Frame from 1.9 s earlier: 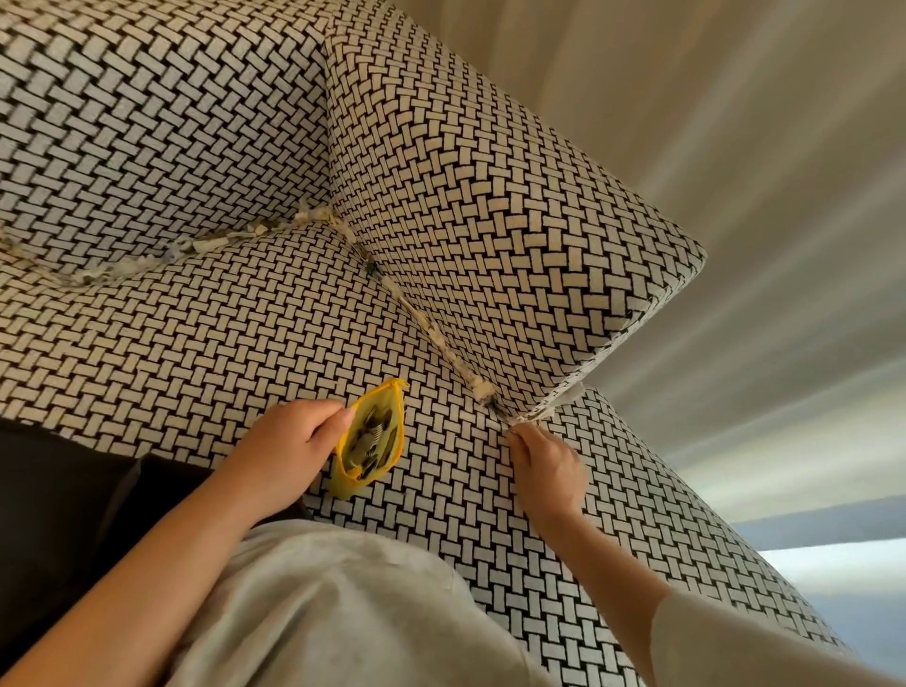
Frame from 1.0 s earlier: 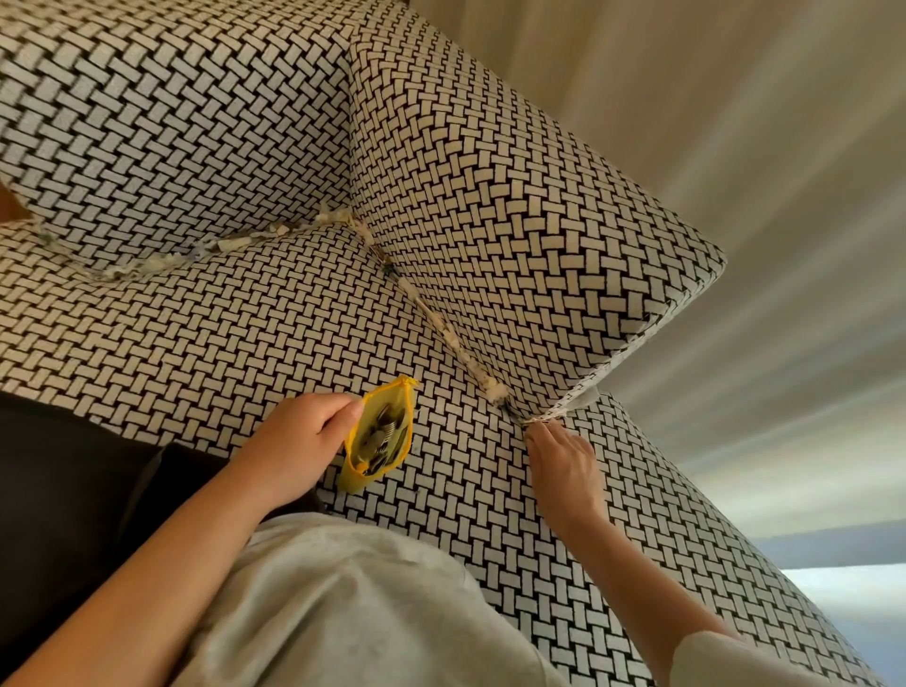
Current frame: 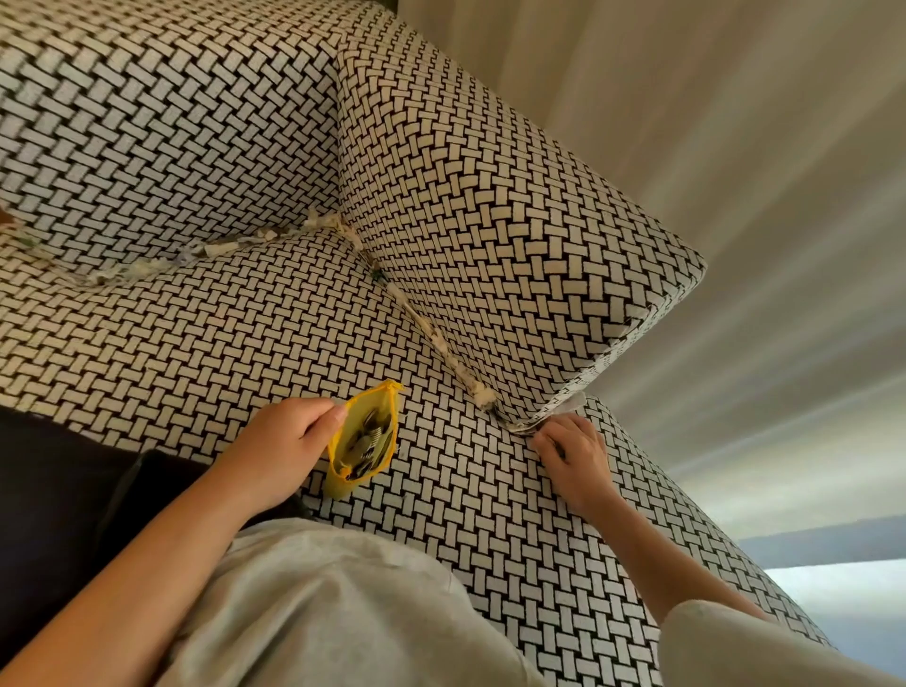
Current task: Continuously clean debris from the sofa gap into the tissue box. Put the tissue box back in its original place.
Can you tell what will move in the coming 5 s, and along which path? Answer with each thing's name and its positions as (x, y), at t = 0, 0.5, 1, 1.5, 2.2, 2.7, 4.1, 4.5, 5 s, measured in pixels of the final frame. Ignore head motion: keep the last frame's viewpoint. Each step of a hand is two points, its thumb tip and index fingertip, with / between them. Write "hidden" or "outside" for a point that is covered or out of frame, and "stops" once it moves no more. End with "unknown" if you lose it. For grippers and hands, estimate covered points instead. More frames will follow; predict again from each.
yellow zip pouch: (362, 438) (364, 438) (354, 439) (205, 337) outside outside outside (4, 323) outside
left hand: (347, 405)/(337, 449) (348, 405)/(334, 451) (335, 398)/(336, 437) (161, 305)/(199, 335) outside outside outside outside outside
right hand: (534, 433)/(531, 441) (551, 426)/(544, 452) (370, 397)/(358, 391) (180, 246)/(185, 299) outside outside outside outside outside

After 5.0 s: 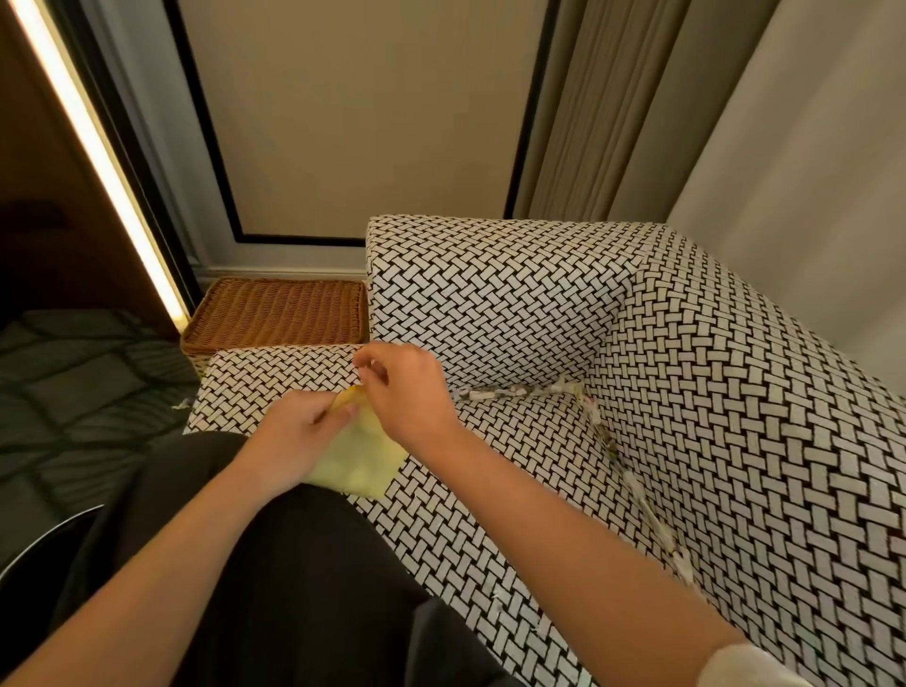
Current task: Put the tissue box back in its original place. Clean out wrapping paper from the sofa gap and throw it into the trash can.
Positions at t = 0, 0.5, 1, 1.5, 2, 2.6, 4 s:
yellow zip pouch: (357, 450) (371, 435) (333, 393) (292, 364) (270, 319) (288, 317) (286, 315)
left hand: (356, 401)/(332, 436) (352, 391)/(330, 434) (291, 346)/(308, 376) (269, 365)/(258, 365) (255, 361)/(238, 337) (248, 333)/(251, 341) (322, 410)/(317, 411)
right hand: (367, 363)/(356, 358) (438, 383)/(429, 380) (346, 399)/(346, 395) (302, 373)/(299, 369) (284, 322)/(285, 317) (297, 330)/(316, 314) (403, 423)/(410, 401)

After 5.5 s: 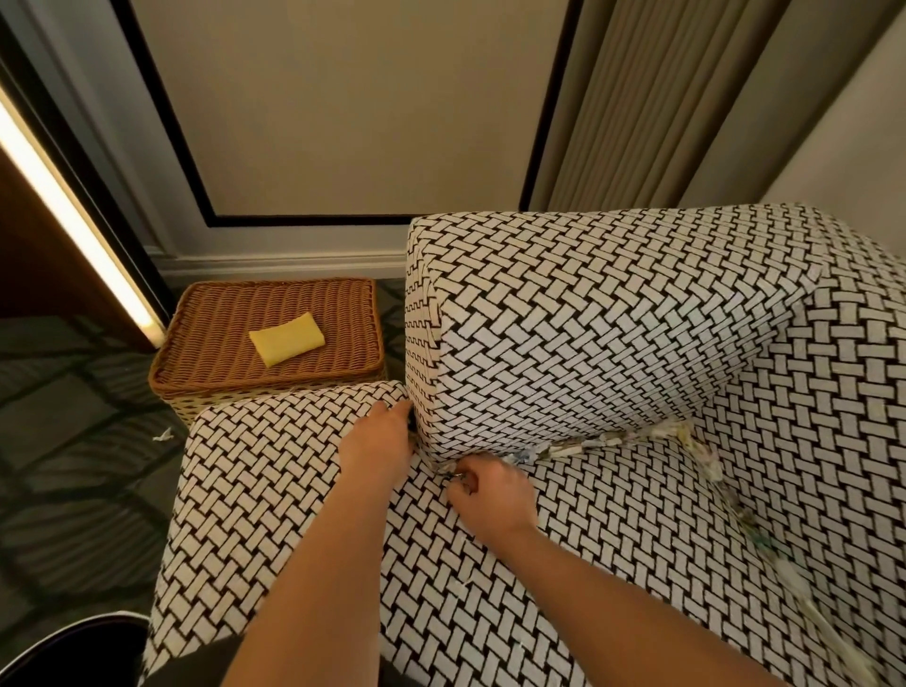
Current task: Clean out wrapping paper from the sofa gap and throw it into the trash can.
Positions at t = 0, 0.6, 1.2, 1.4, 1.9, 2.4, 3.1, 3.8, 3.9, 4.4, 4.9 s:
white and teal wrapper: hidden hidden hidden hidden (412, 431) (378, 493) (391, 501) (392, 492) (393, 491) (374, 464) (51, 609)
crumpled white tissue: hidden hidden hidden hidden hidden hidden hidden (451, 447) (449, 450) (441, 428) (171, 492)
left hand: (404, 438)/(407, 396) (404, 432)/(406, 397) (420, 444)/(410, 404) (418, 442)/(411, 412) (416, 444)/(402, 459) (384, 494)/(376, 512) (389, 493)/(387, 518) (389, 492)/(388, 507) (389, 491)/(388, 508) (362, 461)/(369, 478) (84, 595)/(57, 668)
right hand: (453, 475)/(456, 483) (456, 465)/(456, 473) (455, 470)/(458, 468) (455, 474)/(458, 470) (454, 470)/(450, 470) (461, 512)/(458, 507) (452, 471)/(465, 470) (455, 464)/(459, 467) (458, 458)/(459, 463) (465, 436)/(459, 470) (127, 506)/(134, 550)

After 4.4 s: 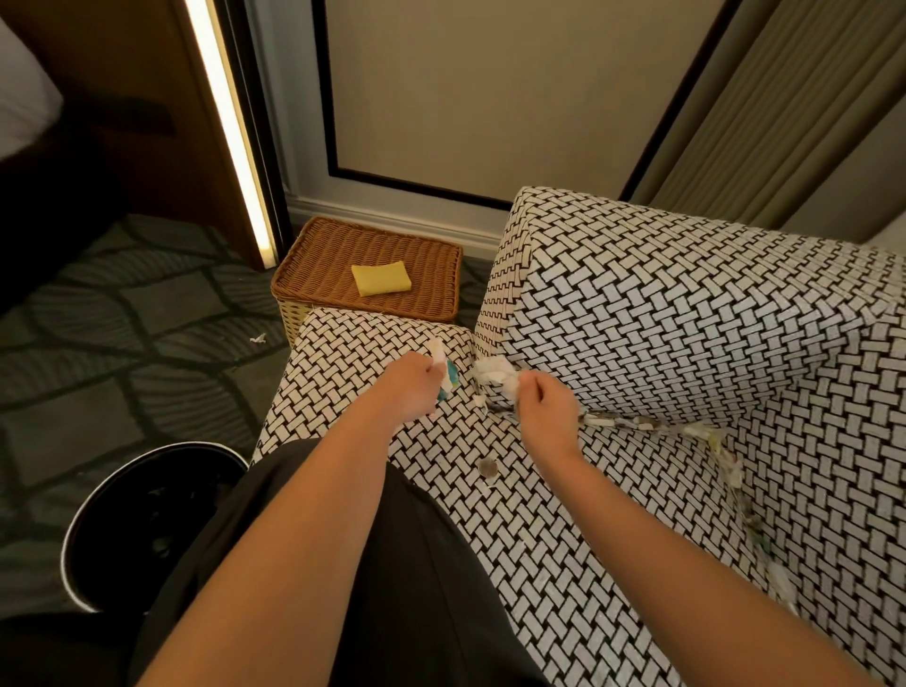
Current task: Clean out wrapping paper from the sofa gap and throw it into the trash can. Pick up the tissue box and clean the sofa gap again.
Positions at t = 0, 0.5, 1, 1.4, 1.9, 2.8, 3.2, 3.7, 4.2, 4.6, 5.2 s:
yellow zip pouch: (381, 278) (381, 278) (381, 278) (381, 278) (381, 278) (373, 277) (381, 267) (388, 289) (403, 322) (442, 423) (420, 409)
white and teal wrapper: (444, 371) (230, 386) (135, 478) hidden hidden hidden hidden hidden hidden hidden hidden
crumpled white tissue: (495, 375) (284, 358) (194, 443) (188, 527) stops
left hand: (437, 364)/(437, 382) (246, 387)/(229, 420) (127, 476)/(126, 493) (184, 406)/(190, 414) (334, 300)/(345, 309) (343, 282)/(345, 309) (343, 284)/(340, 304) (347, 283)/(349, 301) (359, 285)/(367, 292) (427, 378)/(428, 388) (383, 361)/(402, 365)
right hand: (521, 372)/(509, 395) (283, 339)/(280, 370) (187, 432)/(182, 433) (206, 369)/(201, 380) (364, 285)/(374, 287) (385, 280)/(388, 279) (398, 267)/(404, 261) (403, 293)/(410, 279) (442, 301)/(448, 268) (429, 339)/(421, 377) (469, 355)/(475, 398)

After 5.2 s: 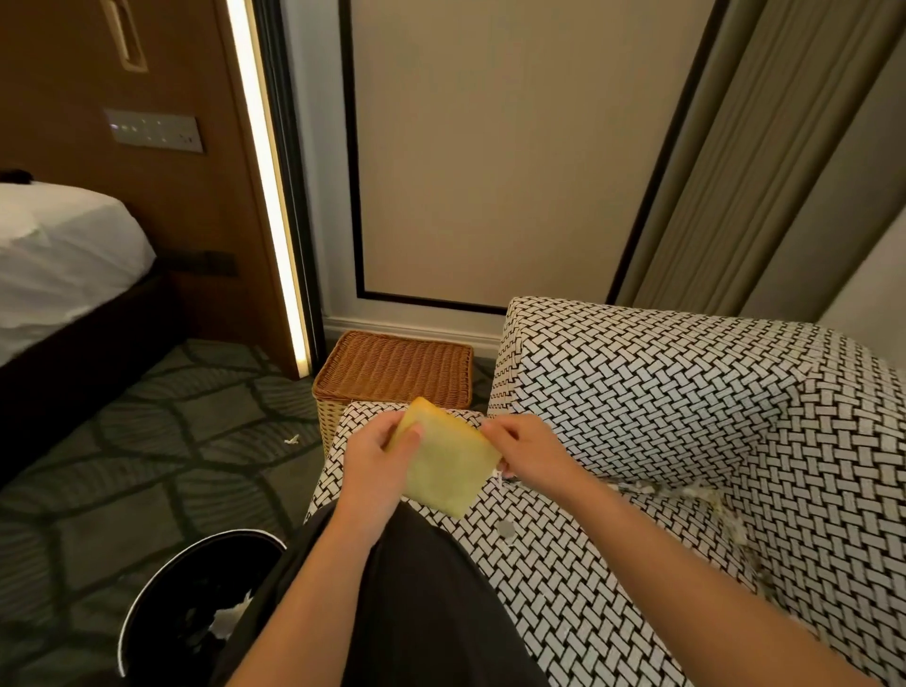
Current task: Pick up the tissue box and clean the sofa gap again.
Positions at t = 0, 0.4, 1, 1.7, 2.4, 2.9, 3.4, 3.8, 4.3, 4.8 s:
yellow zip pouch: (446, 458) (447, 458) (468, 504) (494, 500) (463, 493) (474, 498) (469, 496) (443, 440) (435, 479) (417, 481)
silver coin: (505, 528) (505, 528) (505, 528) (505, 528) (505, 528) (509, 522) (501, 456) hidden hidden hidden
left hand: (417, 422)/(431, 425) (420, 426)/(432, 428) (463, 470)/(458, 474) (503, 467)/(497, 468) (422, 455)/(412, 450) (455, 473)/(446, 479) (453, 464)/(442, 473) (416, 423)/(416, 425) (411, 480)/(405, 466) (501, 486)/(494, 459)
right hand: (480, 418)/(487, 451) (487, 420)/(490, 437) (506, 459)/(492, 456) (508, 484)/(491, 470) (495, 469)/(492, 468) (503, 527)/(506, 520) (498, 451)/(499, 452) (471, 454)/(455, 444) (513, 483)/(508, 475) (534, 485)/(544, 488)

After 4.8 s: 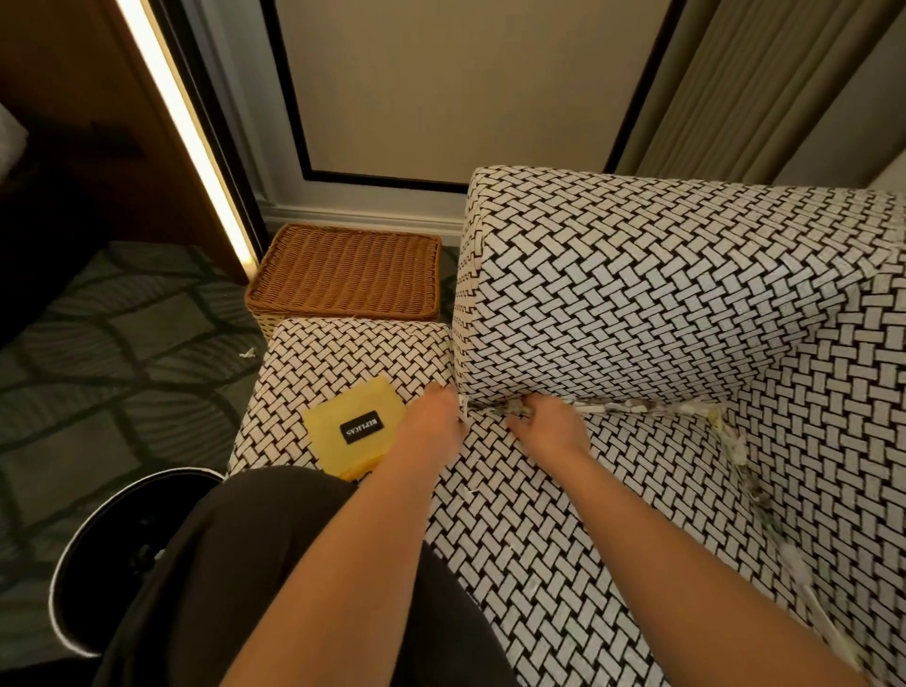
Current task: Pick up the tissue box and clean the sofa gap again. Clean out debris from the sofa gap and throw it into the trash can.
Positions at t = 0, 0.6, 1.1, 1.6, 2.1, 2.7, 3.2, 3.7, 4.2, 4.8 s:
small white paper scrap: (464, 408) (470, 406) (474, 404) (457, 406) (456, 428) hidden hidden hidden hidden hidden
torn white tissue wad: hidden hidden (501, 405) (552, 430) (563, 437) (550, 435) (540, 433) (475, 452) (493, 448) (511, 444)
multicolored printed wrapper: hidden hidden hidden hidden (596, 408) (593, 411) (590, 413) (568, 410) (520, 422) (574, 420)
left hand: (464, 420)/(457, 385) (469, 400)/(460, 399) (460, 401)/(468, 402) (454, 396)/(460, 404) (452, 420)/(451, 434) (482, 429)/(486, 436) (479, 416)/(489, 429) (502, 418)/(519, 419) (470, 419)/(493, 413) (507, 412)/(531, 455)
right hand: (505, 412)/(518, 412) (499, 406)/(514, 408) (512, 395)/(514, 419) (561, 437)/(548, 447) (577, 436)/(582, 430) (544, 408)/(561, 397) (540, 418)/(535, 441) (463, 403)/(475, 451) (526, 405)/(555, 397) (505, 432)/(497, 465)

